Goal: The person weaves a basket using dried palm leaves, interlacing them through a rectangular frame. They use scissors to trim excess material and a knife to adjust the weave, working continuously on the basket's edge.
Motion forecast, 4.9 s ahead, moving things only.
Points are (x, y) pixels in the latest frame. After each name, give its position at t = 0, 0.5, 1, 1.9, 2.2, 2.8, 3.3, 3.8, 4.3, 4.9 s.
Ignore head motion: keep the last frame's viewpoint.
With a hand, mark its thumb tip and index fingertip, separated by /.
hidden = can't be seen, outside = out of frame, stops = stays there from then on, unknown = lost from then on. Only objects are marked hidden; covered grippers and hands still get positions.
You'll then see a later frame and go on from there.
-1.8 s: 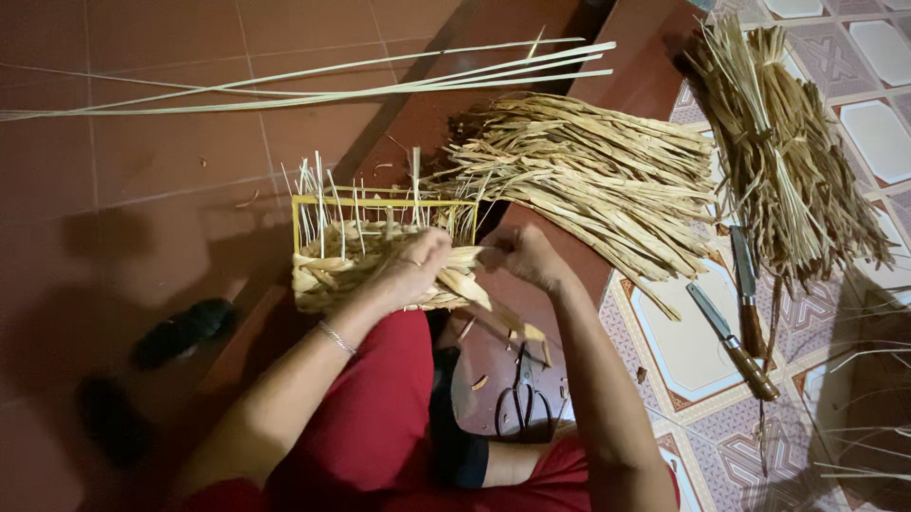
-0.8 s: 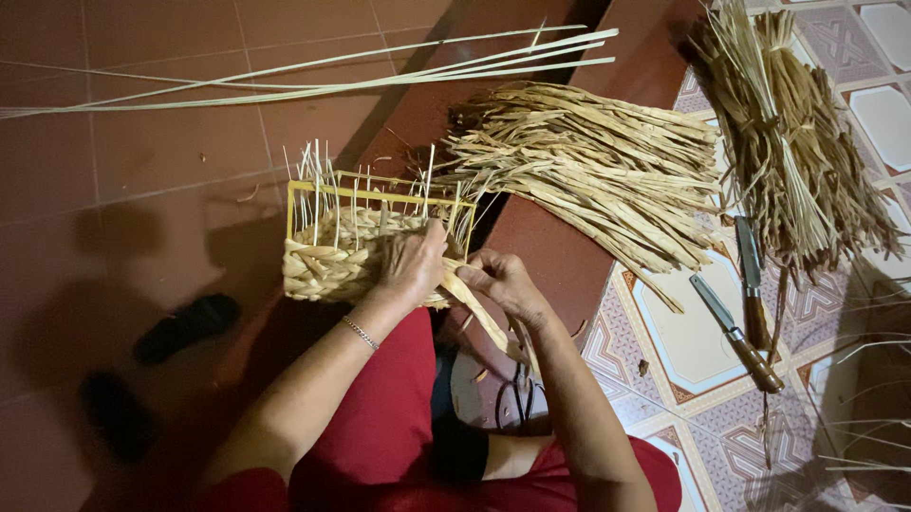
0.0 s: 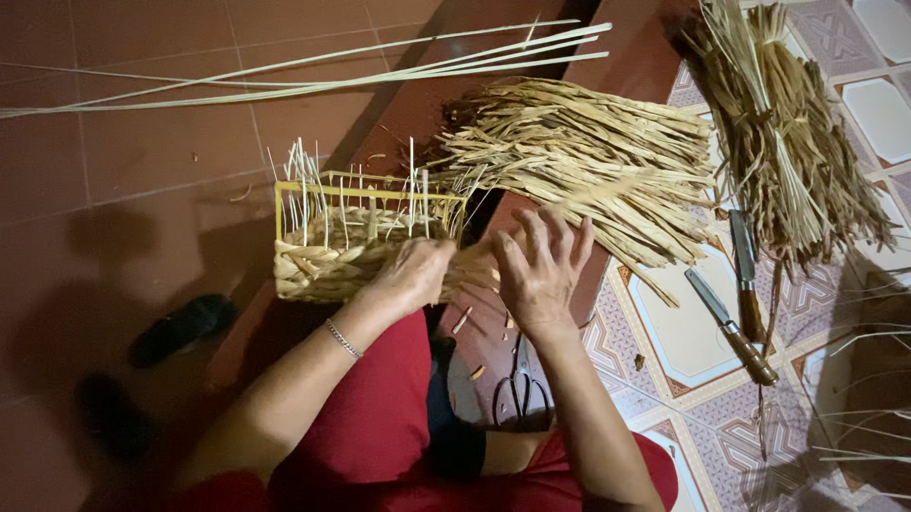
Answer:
dried palm leaf weaving strip: (555, 216) (463, 199) (470, 180) (444, 203) (476, 216) (503, 208) (424, 330) (401, 311) (395, 307) (442, 342)
left hand: (433, 264)/(440, 264) (439, 234)/(439, 246) (471, 230)/(445, 236) (458, 223)/(436, 246) (465, 227)/(446, 236) (454, 228)/(438, 250) (455, 269)/(460, 249) (425, 232)/(442, 241) (415, 233)/(430, 243) (446, 286)/(455, 274)
right hand: (498, 253)/(506, 247) (469, 235)/(464, 228) (473, 227)/(487, 223) (464, 225)/(468, 219) (507, 231)/(495, 229) (515, 217)/(506, 225) (449, 281)/(444, 274) (454, 271)/(464, 243) (467, 235)/(460, 248) (459, 225)/(463, 224)

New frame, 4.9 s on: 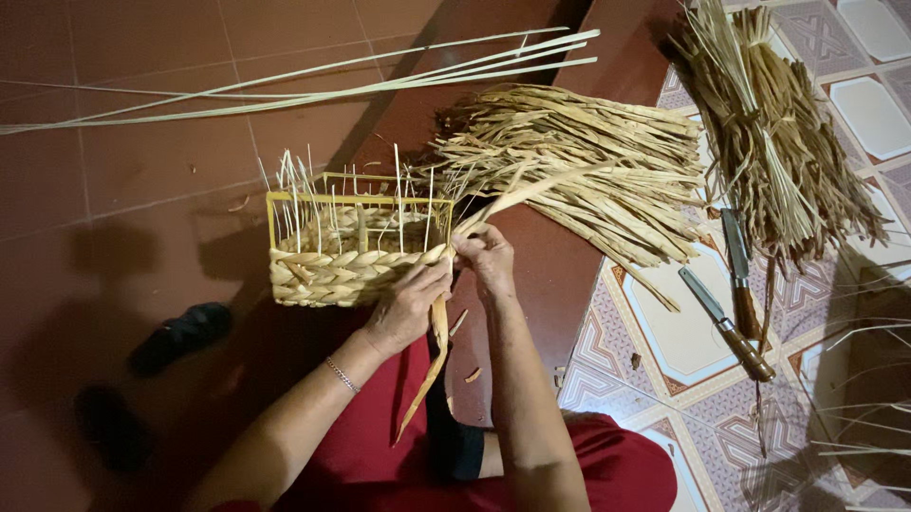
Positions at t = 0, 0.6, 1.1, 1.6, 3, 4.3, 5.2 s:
woven basket with yellow rectangular frame: (359, 247) (362, 243) (367, 243) (368, 243) (369, 240) (401, 243) (418, 243)
dried palm leaf weaving strip: (440, 346) (433, 323) stops
left hand: (443, 290)/(452, 277) (439, 303)/(450, 288) (435, 300)/(450, 280) (450, 220)/(449, 217) (428, 260)/(425, 242) (335, 261)/(322, 243) (365, 276)/(352, 254)
right hand: (455, 230)/(459, 228) (444, 232)/(446, 229) (449, 235)/(452, 234) (454, 232)/(454, 221) (453, 233)/(453, 226) (504, 238)/(505, 226) (539, 400)/(559, 378)

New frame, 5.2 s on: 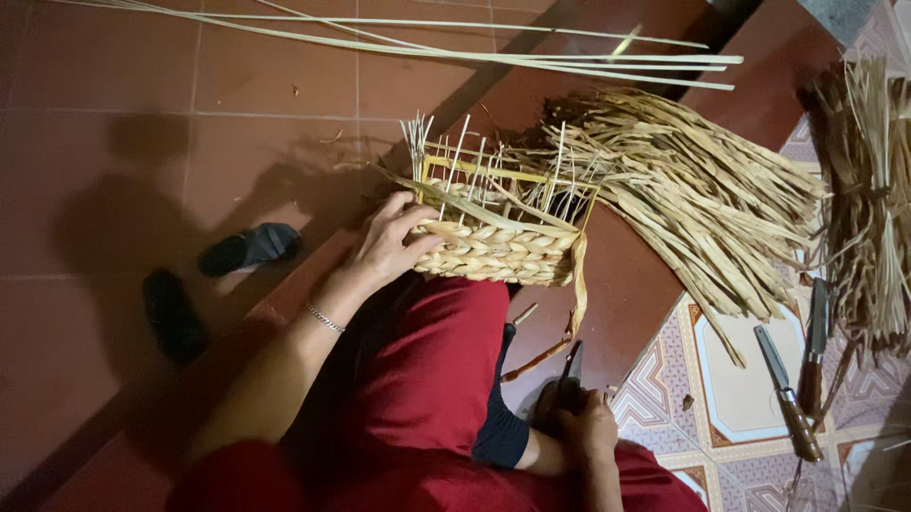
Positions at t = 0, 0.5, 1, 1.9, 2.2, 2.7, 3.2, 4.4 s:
black-handled scissors: (567, 384) (573, 383) (578, 375) (485, 304) (479, 298) (477, 281) (480, 282) (517, 313)
left hand: (438, 240)/(432, 216) (442, 235)/(434, 224) (441, 249)/(440, 224) (450, 252)/(439, 233) stops
right hand: (557, 407)/(583, 392) (569, 405)/(588, 391) (577, 395)/(595, 384) (480, 330)/(493, 293) (478, 326)/(486, 291) (479, 313)/(483, 273) (481, 318)/(493, 279) (507, 333)/(520, 304)

